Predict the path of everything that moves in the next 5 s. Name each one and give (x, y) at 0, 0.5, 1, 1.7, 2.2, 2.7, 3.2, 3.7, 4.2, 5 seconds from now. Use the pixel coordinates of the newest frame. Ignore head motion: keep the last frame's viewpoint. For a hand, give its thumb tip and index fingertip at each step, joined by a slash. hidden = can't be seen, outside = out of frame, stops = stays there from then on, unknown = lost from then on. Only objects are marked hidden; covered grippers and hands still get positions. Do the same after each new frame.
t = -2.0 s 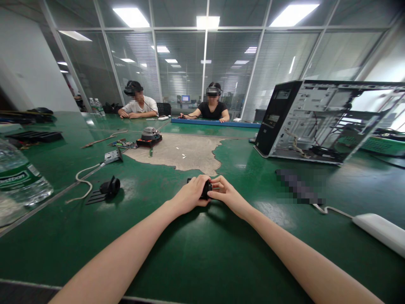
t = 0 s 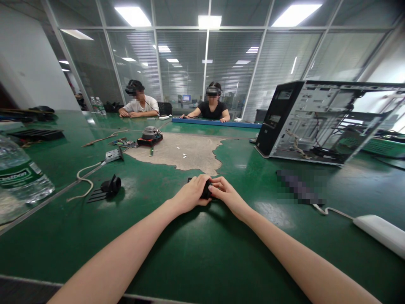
right hand: (212, 188)/(211, 184) (211, 188)/(212, 184) (211, 192)/(213, 185) (212, 188)/(212, 185) (211, 190)/(212, 185) (210, 192)/(213, 185) (218, 182)/(220, 179) (209, 187)/(207, 182) stops

